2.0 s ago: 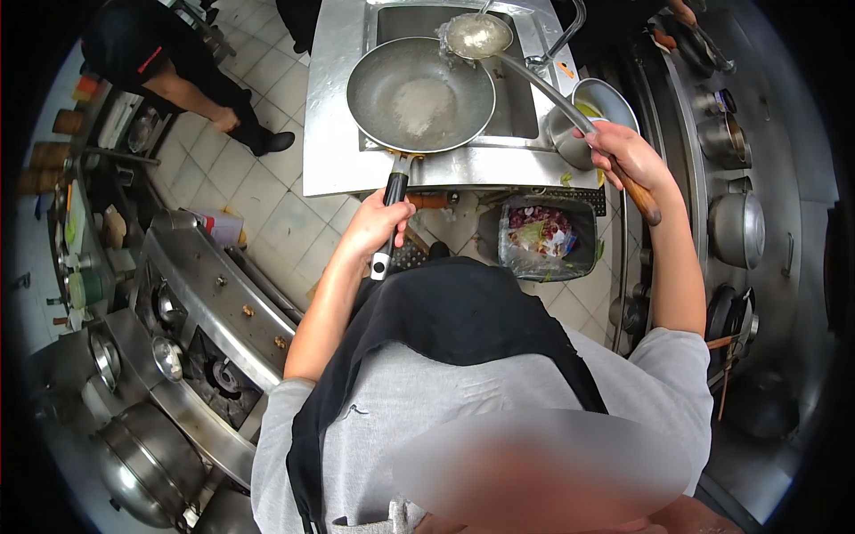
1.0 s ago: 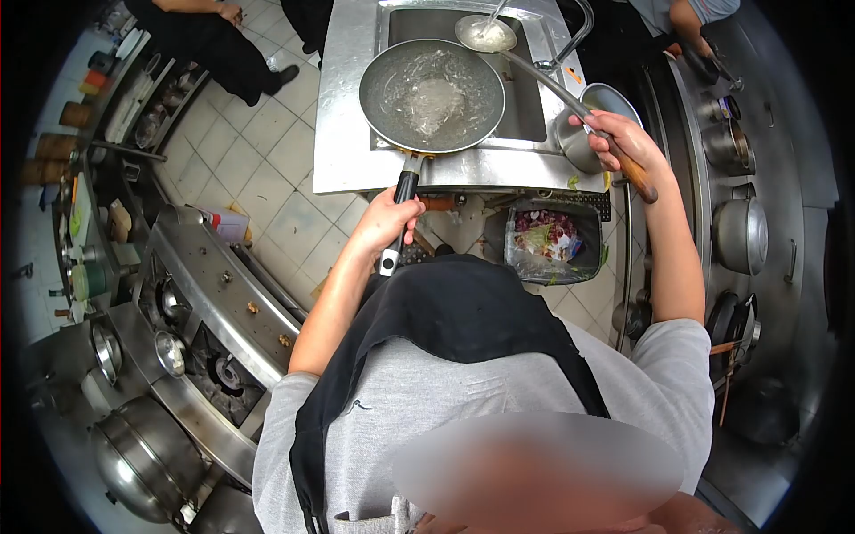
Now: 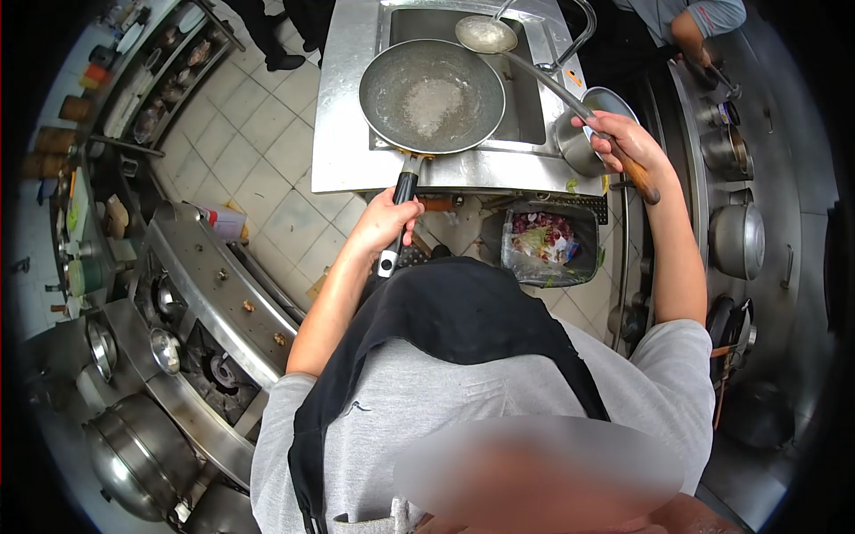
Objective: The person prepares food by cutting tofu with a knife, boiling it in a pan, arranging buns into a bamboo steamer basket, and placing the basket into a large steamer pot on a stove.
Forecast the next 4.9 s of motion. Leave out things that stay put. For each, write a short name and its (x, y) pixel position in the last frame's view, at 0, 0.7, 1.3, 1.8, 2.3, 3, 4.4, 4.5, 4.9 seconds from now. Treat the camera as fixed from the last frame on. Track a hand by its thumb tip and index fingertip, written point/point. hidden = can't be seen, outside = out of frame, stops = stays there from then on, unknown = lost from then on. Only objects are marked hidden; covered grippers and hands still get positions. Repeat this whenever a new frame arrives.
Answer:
long metal ladle with wooden handle: (558, 91) (557, 105) (555, 99) (556, 96) (557, 96) (556, 96) (555, 109) stops
right hand: (592, 118)/(576, 124) (593, 155)/(582, 155) (583, 128)/(568, 135) (583, 121)/(569, 128) (583, 120)/(569, 128) (582, 121)/(569, 128) (574, 153)/(567, 153) (576, 142)/(564, 143) (582, 129)/(565, 133)

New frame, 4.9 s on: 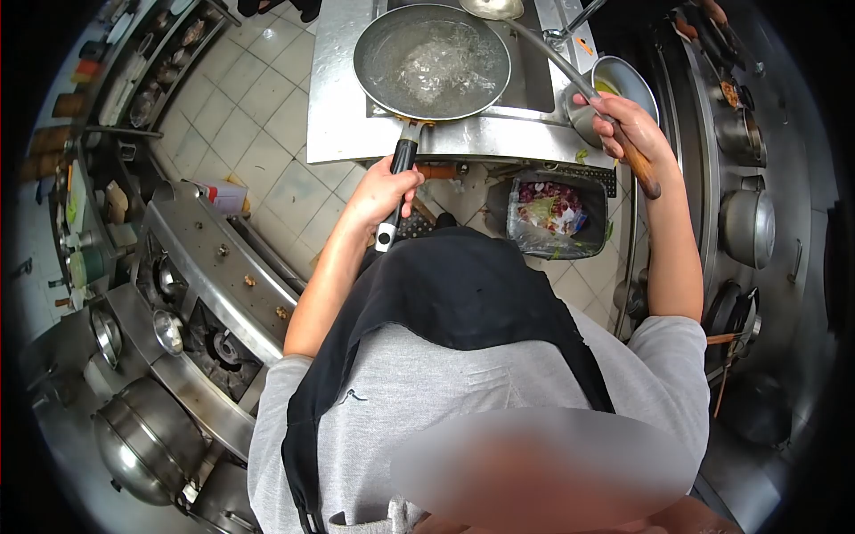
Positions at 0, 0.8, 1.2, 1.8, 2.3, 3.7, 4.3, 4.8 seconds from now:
gray frying pan with black handle: (432, 65) (424, 70) (410, 99) (408, 104) (399, 131) (358, 470) (397, 496) (398, 494)
long metal ladle with wooden handle: (570, 72) (566, 84) (618, 58) (591, 54) (568, 51) (348, 367) (339, 400) (365, 402)
left hand: (422, 175)/(415, 175) (417, 189)/(411, 187) (416, 233)/(407, 231) (422, 240)/(414, 239) (417, 268)/(410, 265) (434, 491)/(433, 491) (453, 496)/(454, 494) (454, 499)/(458, 497)
right hand: (595, 97)/(577, 100) (596, 138)/(587, 128) (673, 113)/(662, 84) (670, 6)/outside (620, 106)/(614, 89) (386, 365)/(394, 364) (374, 394)/(384, 390) (400, 396)/(408, 392)

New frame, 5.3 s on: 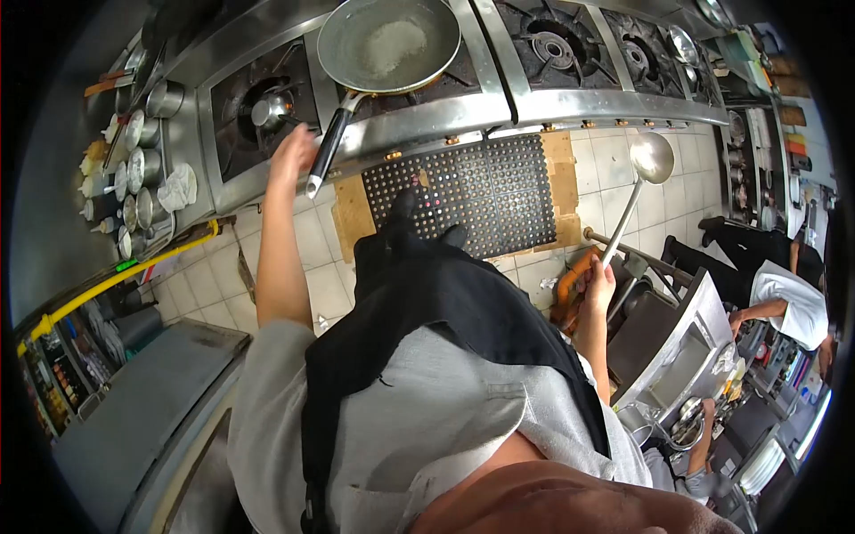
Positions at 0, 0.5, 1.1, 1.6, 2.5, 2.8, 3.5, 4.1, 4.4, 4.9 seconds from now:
long metal ladle with wooden handle: (623, 223) (681, 210) (631, 130) (471, 79) (435, 80) (429, 77) (453, 86) (428, 98) (425, 94) (431, 87)
left hand: (308, 136)/(311, 149) (401, 158)/(396, 162) (382, 166)/(387, 176) (320, 205)/(318, 211) stops
right hand: (594, 257)/(593, 266) (628, 243)/(626, 251) (598, 211)/(595, 205) (481, 141)/(497, 140) (445, 129)/(440, 134) (437, 130)/(435, 134) (460, 146)/(474, 142) (438, 143)/(434, 148) (436, 142)/(430, 147) (441, 135)/(435, 140)

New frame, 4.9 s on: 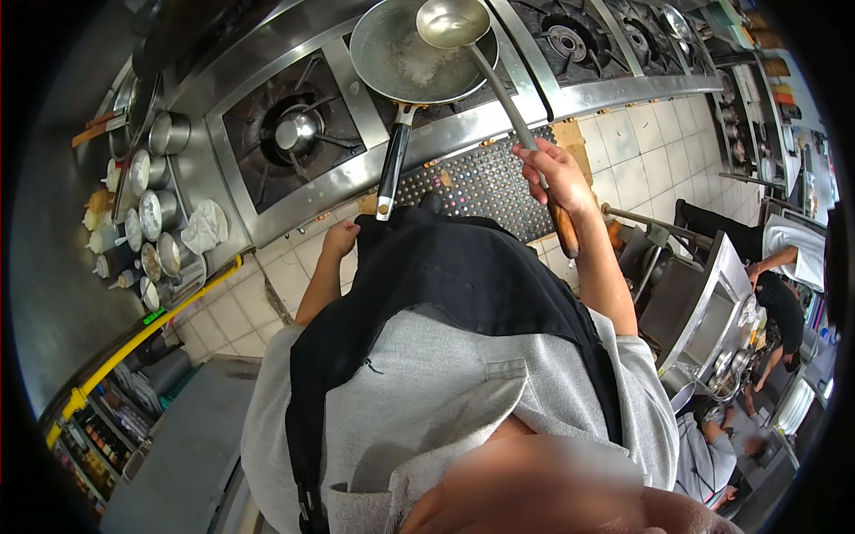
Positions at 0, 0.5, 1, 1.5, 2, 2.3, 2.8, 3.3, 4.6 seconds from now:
long metal ladle with wooden handle: (505, 101) (504, 102) (496, 120) (489, 123) (479, 112) (547, 140) (706, 246) (709, 342) (766, 232)
small stainless steel bowl: (675, 21) (675, 21) (675, 21) (675, 21) (675, 21) (675, 21) (675, 21) (675, 21) (693, 47)
left hand: (358, 227)/(356, 229) (361, 225)/(359, 228) (361, 224)/(358, 227) (362, 224)/(358, 227) (366, 225)/(364, 229) (382, 241)/(381, 247) (471, 220)/(461, 221) (625, 175)/(616, 173) (677, 42)/(674, 47)
right hand: (523, 149)/(513, 153) (528, 157)/(515, 160) (526, 166)/(511, 173) (522, 171)/(505, 180) (527, 178)/(510, 185) (573, 203)/(559, 207) (692, 283)/(686, 279) (699, 343)/(695, 343) (755, 240)/(752, 239)

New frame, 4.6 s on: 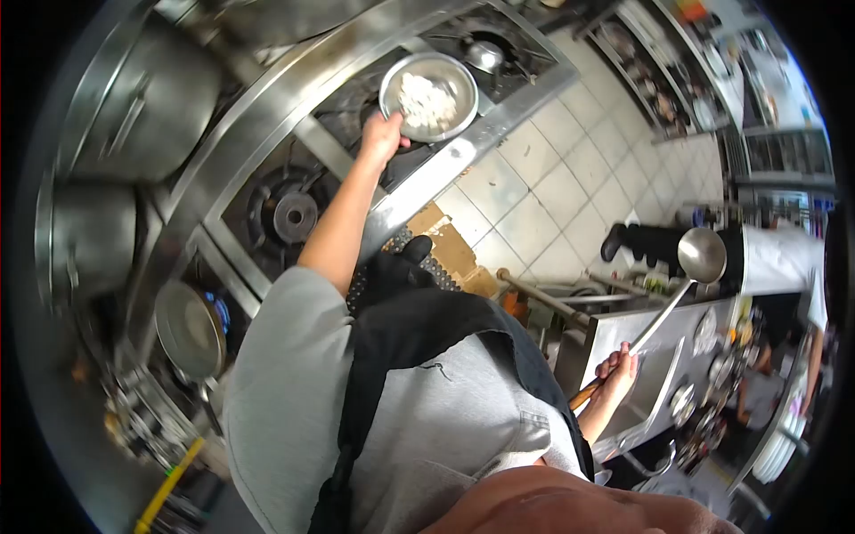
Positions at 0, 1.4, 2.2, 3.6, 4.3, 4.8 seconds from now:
long metal ladle with wooden handle: (657, 322) (211, 375) (195, 409) (215, 400) (218, 400) (207, 398)
small stainless steel bowl: (429, 97) (168, 430) (156, 370) (150, 351) (136, 402) (166, 422)
white tofu pieces: (426, 101) (170, 434) (159, 376) (184, 360) (188, 366) (189, 368)
left hand: (400, 114)/(406, 121) (173, 436)/(179, 430) (154, 373)/(166, 371) (143, 355)/(130, 340) (143, 416)/(143, 408) (178, 424)/(179, 418)
right hand: (627, 348)/(624, 346) (235, 395)/(243, 386) (218, 428)/(221, 423) (257, 430)/(255, 427) (241, 421)/(247, 415) (230, 420)/(238, 414)

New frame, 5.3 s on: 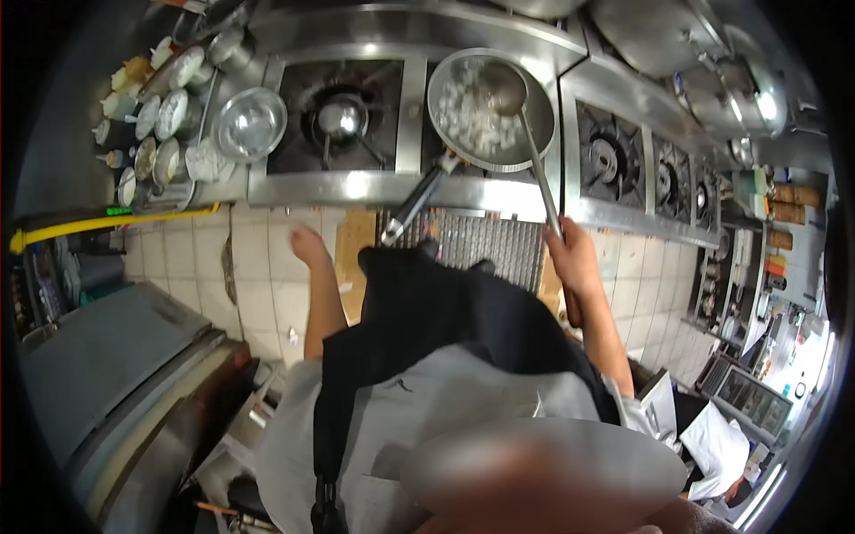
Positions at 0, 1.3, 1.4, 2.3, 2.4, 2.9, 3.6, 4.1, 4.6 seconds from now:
long metal ladle with wooden handle: (538, 170) (568, 172) (566, 177) (520, 180) (534, 176) (611, 179) (619, 171) stops
small stainless steel bowl: (250, 124) (250, 124) (250, 124) (250, 124) (250, 124) (261, 130) (408, 63) (698, 245) (737, 226)
left hand: (302, 224)/(308, 226) (383, 206)/(373, 207) (387, 211)/(373, 212) (325, 242)/(322, 246) (309, 230)/(310, 232) (254, 146)/(260, 155) (375, 108)/(363, 108) (685, 233)/(684, 227) (727, 219)/(723, 220)
right hand: (548, 230)/(553, 233) (568, 231)/(568, 228) (565, 230)/(566, 229) (546, 236)/(551, 229) (555, 237)/(560, 230) (603, 192)/(597, 199) (632, 244)/(631, 240) (594, 382)/(591, 383) (651, 356)/(650, 353)

